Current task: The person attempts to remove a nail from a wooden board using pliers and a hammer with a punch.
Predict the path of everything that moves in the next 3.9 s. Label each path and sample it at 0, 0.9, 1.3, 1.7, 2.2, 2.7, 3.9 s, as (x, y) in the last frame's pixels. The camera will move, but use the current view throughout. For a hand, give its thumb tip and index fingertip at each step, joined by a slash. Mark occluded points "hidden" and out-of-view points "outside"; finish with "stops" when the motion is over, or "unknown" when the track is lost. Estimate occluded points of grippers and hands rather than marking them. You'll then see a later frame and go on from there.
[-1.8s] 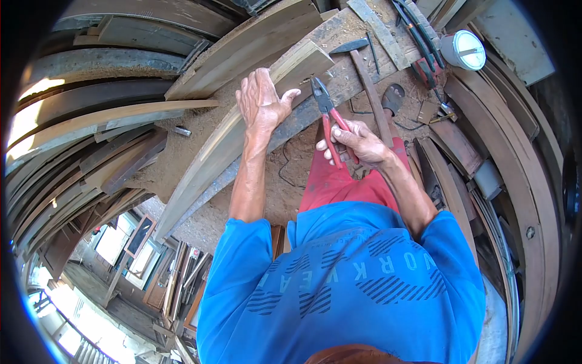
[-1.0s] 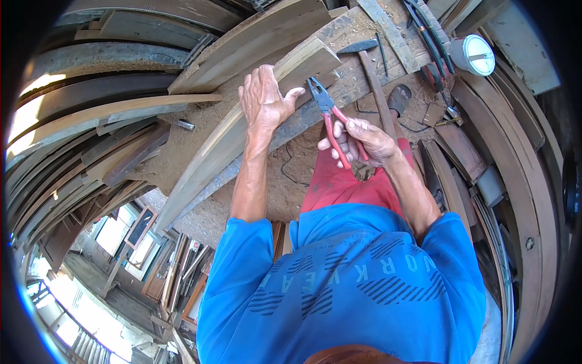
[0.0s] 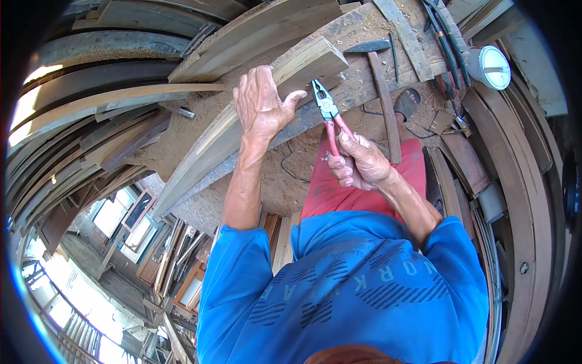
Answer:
red-handled pliers: (331, 116) (331, 116) (331, 118) (336, 130) (329, 119) (328, 112) (337, 119)
right hand: (344, 130)/(339, 146) (342, 128)/(334, 144) (339, 134)/(331, 146) (343, 146)/(339, 160) (333, 146)/(323, 144) (337, 130)/(325, 131) (340, 146)/(333, 145)

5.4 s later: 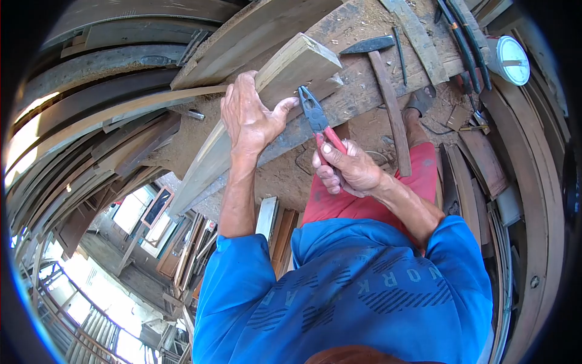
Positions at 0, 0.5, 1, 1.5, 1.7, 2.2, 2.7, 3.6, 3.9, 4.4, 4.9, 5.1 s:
red-handled pliers: (321, 128) (330, 133) (338, 137) (340, 130) (323, 136) (325, 129) (324, 131) (433, 24) stops
thin metal punch: (400, 56) (400, 56) (400, 56) (400, 56) (400, 56) (400, 56) (400, 56) (400, 56) (400, 56) (399, 52) (329, 98) (299, 120)
long pale wooden board: (219, 147) (224, 150) (224, 151) (222, 151) (221, 152) (221, 152) (222, 152) (224, 141) (232, 139) (238, 132) (244, 140) (275, 102)
left hand: (292, 104)/(256, 76) (297, 109)/(258, 83) (299, 109)/(259, 84) (298, 106)/(258, 79) (294, 105)/(257, 79) (291, 104)/(258, 77) (293, 107)/(257, 79) (299, 92)/(271, 60) (305, 93)/(269, 60) (288, 72)/(273, 65) (298, 103)/(280, 81) (308, 127)/(316, 122)

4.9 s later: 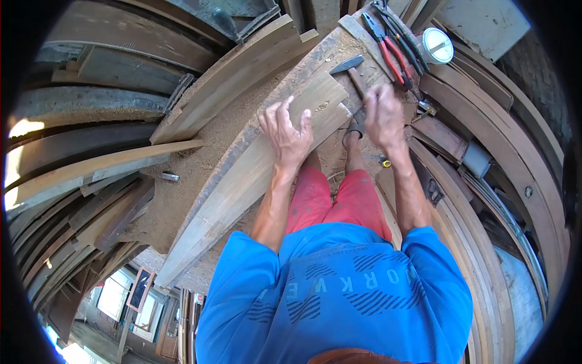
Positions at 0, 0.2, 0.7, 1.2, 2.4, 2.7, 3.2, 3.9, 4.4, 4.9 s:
wooden-handled hammer: (362, 89) (362, 89) (365, 94) (401, 138) (405, 178) (400, 174) (395, 164) (379, 152) (398, 161) (375, 151)
thin metal punch: (332, 105) (315, 126) (309, 76) hidden (328, 88) (339, 90) (342, 93) (342, 98) (350, 102) (348, 104)
long pale wooden board: (255, 166) (282, 128) stops
left hand: (310, 114)/(294, 98) (325, 127)/(327, 125) (314, 79)/(310, 80) (319, 72)/(303, 74) (333, 89)/(333, 90) (334, 93)/(333, 95) (336, 97)/(335, 95) (336, 97)/(336, 96) (340, 104)/(338, 97) (341, 108)/(338, 99)
right hand: (368, 95)/(370, 97) (335, 139)/(338, 137) (368, 119)/(374, 110) (397, 162)/(397, 154) (380, 202)/(384, 184) (376, 198)/(399, 181) (372, 188)/(401, 173) (371, 174)/(394, 160) (376, 174)/(390, 162) (373, 170)/(387, 157)

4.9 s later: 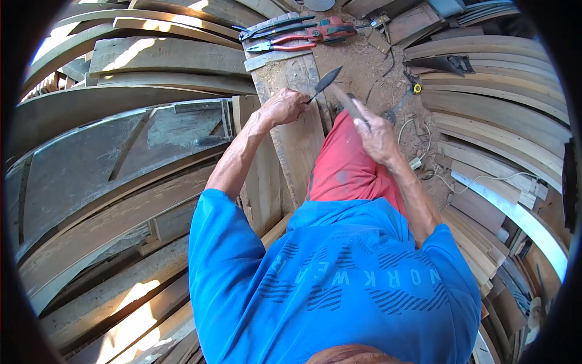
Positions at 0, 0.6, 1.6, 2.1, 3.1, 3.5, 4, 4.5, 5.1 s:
wooden-handled hammer: (347, 104) (355, 98) (309, 83) (315, 69) (358, 98) (361, 98) (324, 114) (338, 108) (353, 88)
thin metal punch: (309, 100) hidden (293, 100) (294, 101) (320, 88) (284, 105) (293, 108) (300, 105) (297, 103)
left hand: (308, 108)/(301, 105) (302, 101)/(297, 100) (293, 104)/(293, 105) (294, 104)/(293, 106) (317, 100)/(312, 96) (287, 106)/(285, 106) (288, 119)/(293, 113) (295, 110)/(296, 109) (296, 108)/(293, 110)
right hand: (361, 116)/(362, 96) (359, 115)/(360, 98) (327, 86)/(314, 66) (328, 92)/(322, 74) (361, 118)/(361, 100) (365, 124)/(365, 98) (339, 142)/(334, 108) (347, 135)/(345, 108) (349, 112)/(349, 87)

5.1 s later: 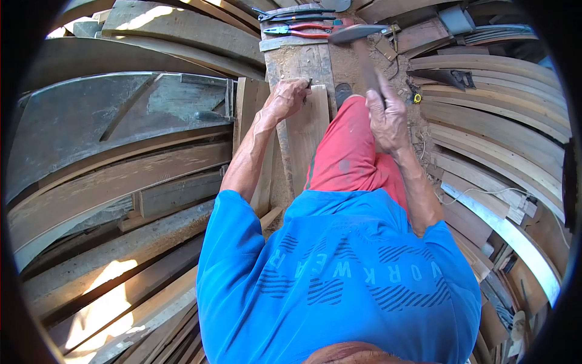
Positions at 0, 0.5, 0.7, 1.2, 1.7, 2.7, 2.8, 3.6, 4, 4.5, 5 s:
wooden-handled hammer: (370, 73) (346, 78) (350, 73) (365, 90) (368, 79) (360, 66) (358, 66) (354, 48) (349, 62) (367, 86) (355, 66)
thin metal punch: (308, 86) (306, 86) (305, 79) (291, 94) (303, 82) (309, 83) (309, 83) (307, 84) (306, 85) (306, 89) (299, 89)
left hand: (307, 90)/(303, 92) (307, 91)/(301, 91) (305, 81)/(300, 84) (293, 87)/(291, 91) (305, 85)/(306, 84) (309, 85)/(311, 85) (309, 85)/(309, 86) (307, 86)/(308, 87) (307, 85)/(308, 87) (305, 92)/(304, 93) (300, 91)/(297, 92)
right hand: (364, 95)/(366, 72) (356, 93)/(355, 71) (355, 92)/(355, 75) (365, 106)/(364, 88) (369, 102)/(368, 80) (363, 84)/(363, 67) (361, 83)/(361, 64) (353, 75)/(348, 58) (358, 77)/(356, 61) (367, 99)/(364, 84) (359, 87)/(358, 63)

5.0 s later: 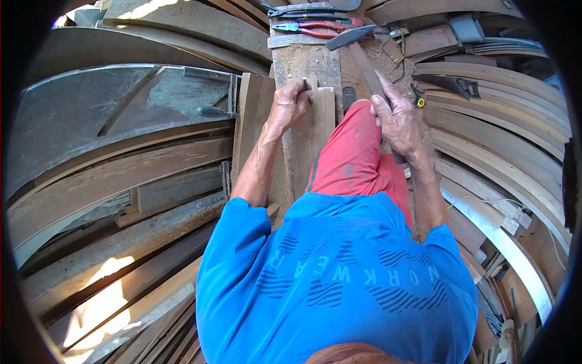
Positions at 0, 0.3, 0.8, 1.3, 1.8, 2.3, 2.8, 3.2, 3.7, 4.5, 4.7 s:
wooden-handled hammer: (369, 75) (344, 76) (342, 79) (339, 76) (342, 79) (365, 79) (363, 67) (351, 72) (334, 74) (359, 62) (347, 54)
thin metal punch: (307, 90) (310, 90) (309, 90) (302, 92) (297, 94) (310, 90) (315, 88) (315, 82) (303, 89) (287, 99) (282, 99)
long pale wooden board: (306, 147) (306, 147) (306, 147) (306, 147) (306, 147) (306, 147) (306, 147) (306, 147) (306, 150) (319, 151) (319, 149)
left hand: (308, 93)/(304, 94) (310, 92)/(310, 92) (310, 91)/(310, 90) (301, 83)/(297, 87) (293, 82)/(294, 89) (311, 87)/(312, 86) (318, 87)/(317, 88) (314, 83)/(311, 85) (308, 104)/(284, 98) (292, 98)/(284, 97) (290, 99)/(278, 98)
right hand: (372, 97)/(372, 71) (359, 89)/(351, 62) (358, 89)/(349, 65) (353, 87)/(347, 69) (352, 92)/(349, 74) (372, 100)/(370, 74) (368, 93)/(359, 69) (363, 91)/(356, 66) (347, 84)/(340, 66) (368, 76)/(362, 64) (360, 69)/(354, 60)

